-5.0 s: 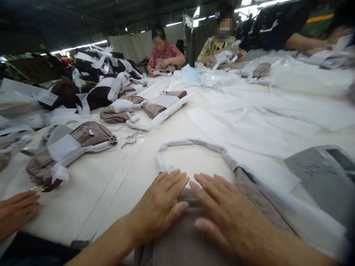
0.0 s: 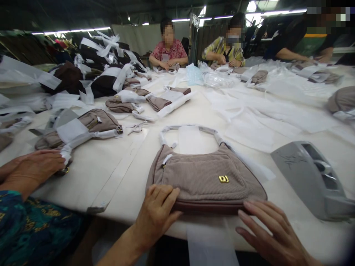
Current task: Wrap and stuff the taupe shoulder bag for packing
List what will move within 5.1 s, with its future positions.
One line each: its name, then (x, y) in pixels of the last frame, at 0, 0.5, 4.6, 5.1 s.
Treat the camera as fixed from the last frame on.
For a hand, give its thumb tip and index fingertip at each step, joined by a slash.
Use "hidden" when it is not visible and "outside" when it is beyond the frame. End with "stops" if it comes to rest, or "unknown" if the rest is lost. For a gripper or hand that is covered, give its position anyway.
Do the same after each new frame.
taupe corduroy shoulder bag: (204, 177) (201, 175) (189, 172) (189, 172)
narrow white wrapping strip: hidden hidden (257, 115) (237, 122)
left hand: (182, 208)/(183, 194) (174, 205)/(179, 201) unknown
right hand: (242, 224)/(235, 217) (249, 257)/(238, 248) (264, 103)/(265, 105) (237, 123)/(240, 124)

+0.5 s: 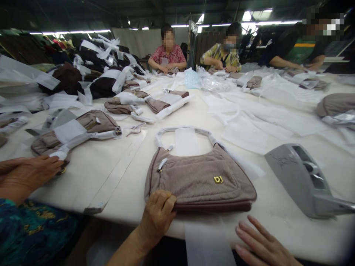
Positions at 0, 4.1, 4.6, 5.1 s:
taupe corduroy shoulder bag: (199, 177) (187, 174) stops
narrow white wrapping strip: hidden (251, 120) (233, 126) (229, 119)
right hand: (244, 256)/(233, 247) (258, 108)/(258, 110) (233, 127)/(236, 127) (240, 125)/(240, 114)

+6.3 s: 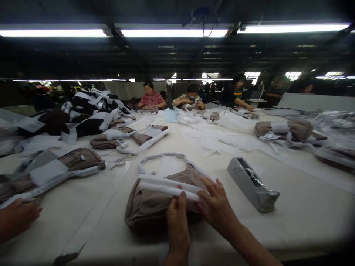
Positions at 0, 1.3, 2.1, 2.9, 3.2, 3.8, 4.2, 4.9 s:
taupe corduroy shoulder bag: (164, 203) (164, 203) (163, 189) (166, 190) (168, 193) (170, 196) (171, 202) (175, 194)
white-wrapped shoulder strap: (180, 194) (175, 214) (172, 216) (172, 207) (171, 207) (134, 221) (133, 220) (167, 204)
narrow white wrapping strip: (182, 187) (175, 205) (172, 210) (172, 202) (171, 202) (134, 214) (134, 214) (167, 200)
left hand: (184, 193)/(182, 187) (173, 215)/(176, 215) (168, 211)/(167, 212) (167, 199)/(167, 202) (167, 199)/(165, 203) (164, 196)/(166, 200) (165, 195)/(166, 195) (166, 199)/(165, 205)
right hand: (198, 201)/(197, 198) (194, 218)/(187, 212) (175, 183)/(173, 179) (170, 190)/(169, 193) (169, 184)/(168, 188) (174, 194)/(164, 191) (171, 185)/(169, 186) (174, 201)/(179, 197)

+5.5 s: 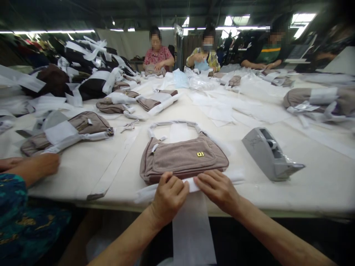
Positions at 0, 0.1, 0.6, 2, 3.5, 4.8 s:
taupe corduroy shoulder bag: (184, 158) (184, 158) (184, 160) (180, 147) (180, 146) (186, 138)
white-wrapped shoulder strap: (190, 188) (192, 191) (192, 188) (193, 164) (190, 165) (189, 149)
narrow white wrapping strip: (190, 183) (192, 186) (192, 186) (199, 161) (195, 162) (189, 148)
left hand: (185, 185)/(189, 184) (187, 190)/(191, 190) (189, 184)/(186, 186) (187, 161)/(195, 156) (184, 165)/(190, 157) (182, 151)/(186, 147)
right hand: (201, 186)/(194, 181) (202, 192)/(195, 188) (202, 182)/(199, 185) (198, 170)/(198, 162) (198, 178)/(200, 178) (203, 155)/(199, 154)

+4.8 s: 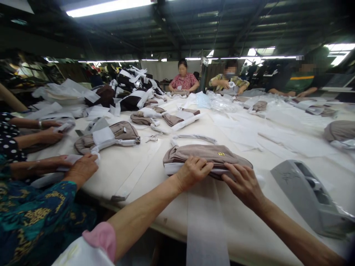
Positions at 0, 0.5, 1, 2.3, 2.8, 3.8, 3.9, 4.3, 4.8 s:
taupe corduroy shoulder bag: (206, 157) (205, 161) (207, 171) (208, 179) stops
white-wrapped shoulder strap: (214, 171) (207, 178) (211, 193) hidden hidden hidden hidden hidden hidden
narrow white wrapping strip: (214, 169) (207, 176) (211, 192) hidden hidden hidden hidden hidden hidden
left hand: (207, 171)/(211, 168) (192, 180)/(192, 183) (196, 191)/(200, 189) (201, 206)/(212, 203) (201, 205)/(211, 203) (200, 205)/(212, 202) (200, 204)/(212, 202) (202, 205)/(212, 202) (200, 204)/(203, 201)
right hand: (228, 179)/(223, 177) (228, 184)/(222, 183) (232, 195)/(223, 190) (232, 210)/(222, 205) (217, 194)/(208, 186) (242, 212)/(228, 209) (241, 213)/(229, 208) (213, 191)/(208, 180) (216, 202)/(206, 195)

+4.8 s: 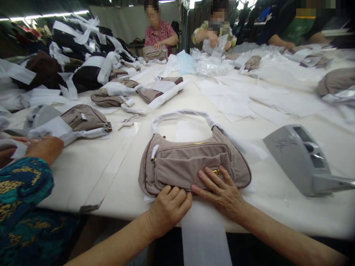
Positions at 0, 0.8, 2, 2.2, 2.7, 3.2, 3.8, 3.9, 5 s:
wide white wrapping sheet: (204, 231) (204, 231) (196, 175) (196, 171) (192, 167) (195, 174) (199, 180) (200, 181) (204, 179)
left hand: (187, 202)/(191, 197) (200, 190)/(213, 182) unknown
right hand: (206, 192)/(194, 188) (221, 199)/(209, 195) (200, 160)/(195, 157) (200, 156)/(195, 152) (190, 147)/(194, 131) (188, 149)/(194, 152) (195, 150)/(196, 153) (199, 146)/(197, 150) (231, 204)/(222, 199)

